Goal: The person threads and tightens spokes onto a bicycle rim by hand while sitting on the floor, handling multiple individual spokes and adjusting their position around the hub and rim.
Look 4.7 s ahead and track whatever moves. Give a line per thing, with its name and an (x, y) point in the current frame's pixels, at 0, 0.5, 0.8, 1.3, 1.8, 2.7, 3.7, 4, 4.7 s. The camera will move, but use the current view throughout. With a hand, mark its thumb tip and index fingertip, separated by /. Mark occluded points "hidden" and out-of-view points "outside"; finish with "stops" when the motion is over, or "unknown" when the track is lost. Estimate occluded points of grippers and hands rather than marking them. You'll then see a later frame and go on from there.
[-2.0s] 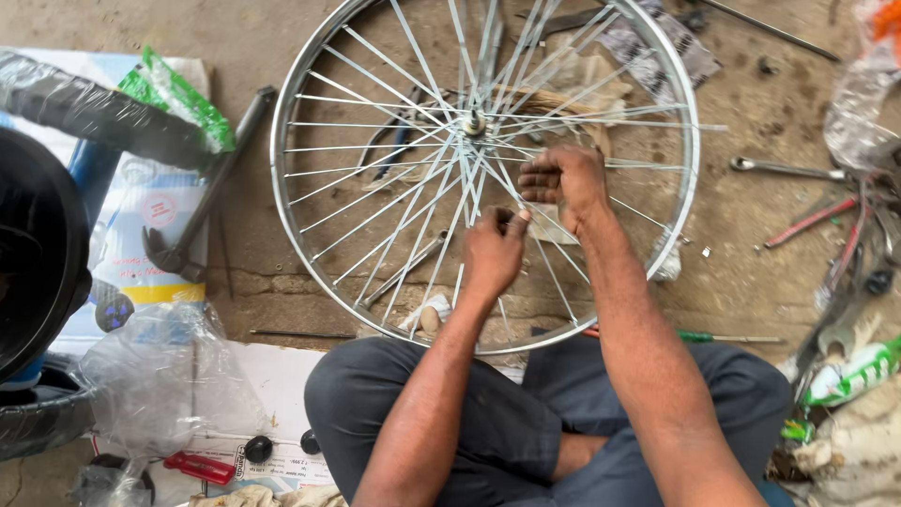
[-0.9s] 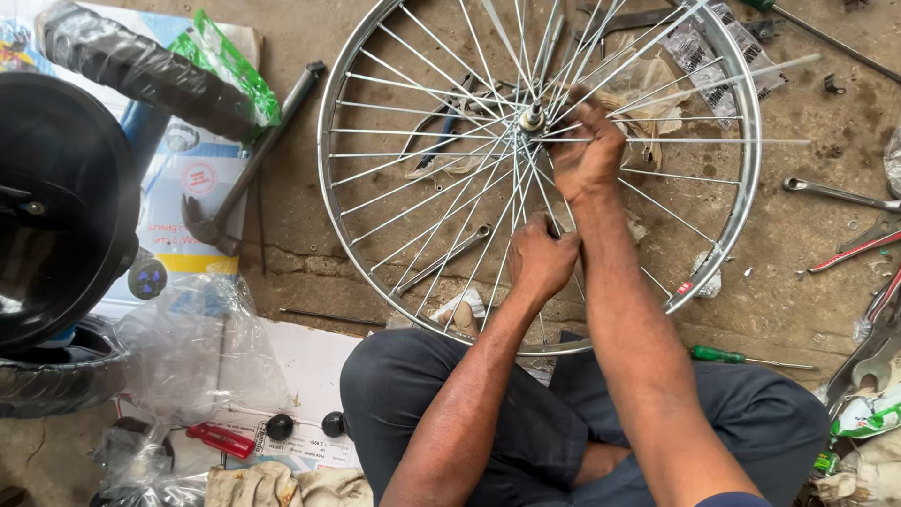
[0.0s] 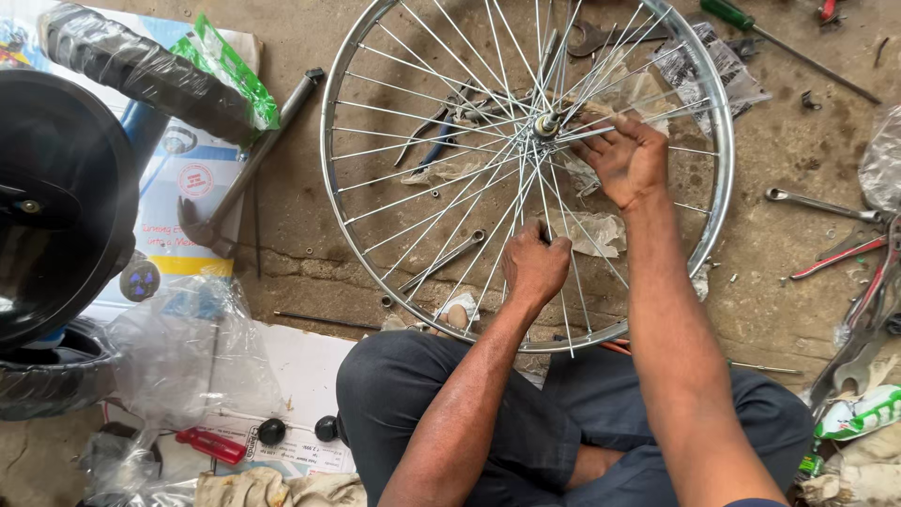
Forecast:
silver spoked bicycle wheel: (535, 135) (536, 134) (536, 138) (550, 140) (548, 145) (541, 135) (560, 132) (569, 136) (542, 148)
small clear packet of spoke nipples: (700, 284) (700, 284) (700, 284) (700, 284) (700, 284) (700, 284) (700, 284) (700, 284) (720, 298)
left hand: (560, 241)/(550, 245) (548, 239)/(532, 238) (542, 242)/(531, 241) (536, 245)/(531, 238) (538, 237)/(534, 226) (554, 233)/(545, 226) (549, 303)/(529, 294) (555, 318)/(545, 318) (579, 320)/(566, 313)
right hand: (619, 117)/(607, 103) (616, 73)/(598, 67) (620, 71)/(609, 83) (677, 95)/(653, 95) (648, 272)/(615, 270) (611, 233)/(625, 235) (622, 338)/(622, 315) (700, 284)/(728, 275) (727, 304)/(725, 296)

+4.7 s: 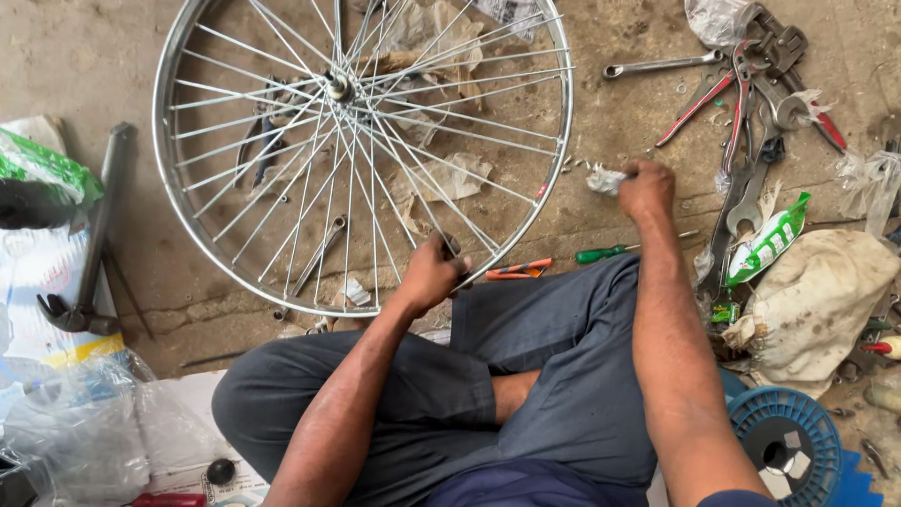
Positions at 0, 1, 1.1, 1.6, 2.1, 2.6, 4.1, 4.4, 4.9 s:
silver spoked bicycle wheel: (355, 110) (349, 112) (348, 108) (351, 112) (345, 112) (339, 107) (332, 120) stops
left hand: (468, 259)/(457, 256) (462, 247)/(451, 253) (459, 241)/(450, 252) (462, 246)/(455, 253) (457, 244)/(448, 254) (457, 243)/(448, 255) (465, 253)/(450, 261) (465, 253)/(450, 261) (463, 263)/(454, 254)
right hand: (626, 182)/(622, 175) (559, 170)/(566, 149) (558, 173)/(556, 155) (554, 186)/(557, 174) (582, 169)/(581, 167) (579, 197)/(573, 187) (468, 290)/(476, 289) (468, 288)/(476, 286) (475, 282)/(480, 276)

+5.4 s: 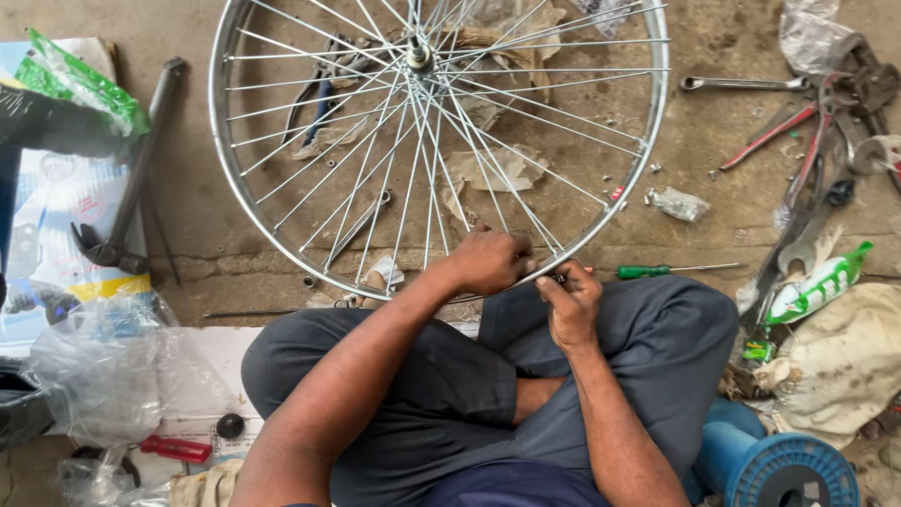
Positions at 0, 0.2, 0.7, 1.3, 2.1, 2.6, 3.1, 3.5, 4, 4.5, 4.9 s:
silver spoked bicycle wheel: (431, 76) (432, 73) (433, 74) (433, 73) (430, 76) (421, 74) (420, 65) (417, 71) (415, 67) stops
left hand: (533, 261)/(516, 263) (532, 260)/(515, 260) (528, 261)/(519, 262) (525, 261)/(519, 264) (502, 258)/(496, 250) (525, 244)/(517, 243) (521, 251)/(516, 244) (524, 246)/(516, 250) (522, 242)/(514, 249) stops
right hand: (540, 277)/(543, 274) (540, 274)/(543, 270) (542, 277)/(543, 273) (541, 277)/(539, 273) (553, 275)/(555, 264) (569, 248)/(565, 238) (539, 274)/(542, 267) (531, 264)/(536, 259) (531, 262)/(543, 259) (527, 260)/(538, 260) (527, 254)/(540, 254)

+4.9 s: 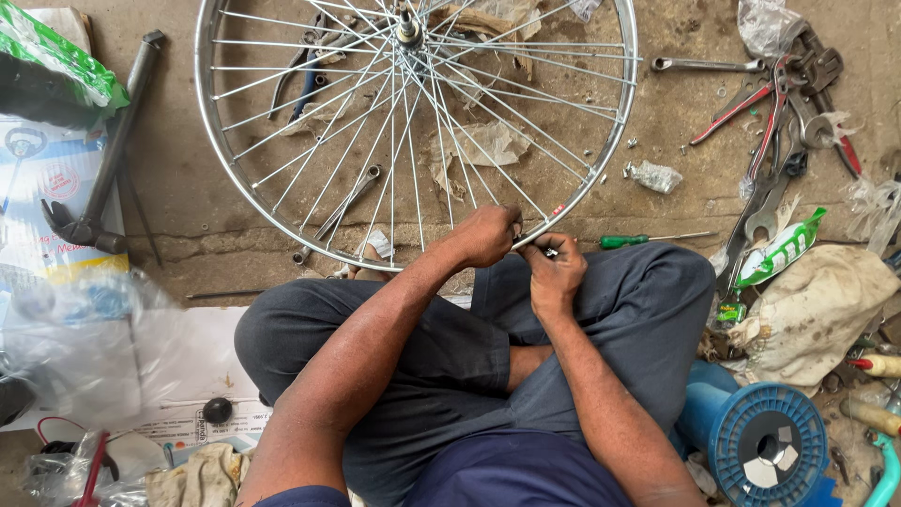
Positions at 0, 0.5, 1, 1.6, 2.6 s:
silver spoked bicycle wheel: (412, 54) (426, 43) (428, 36) (426, 31) (426, 23)
right hand: (521, 242)/(535, 241) (513, 248)/(518, 241) (514, 243)/(516, 240) (524, 239)/(524, 236) (523, 231)/(519, 232)

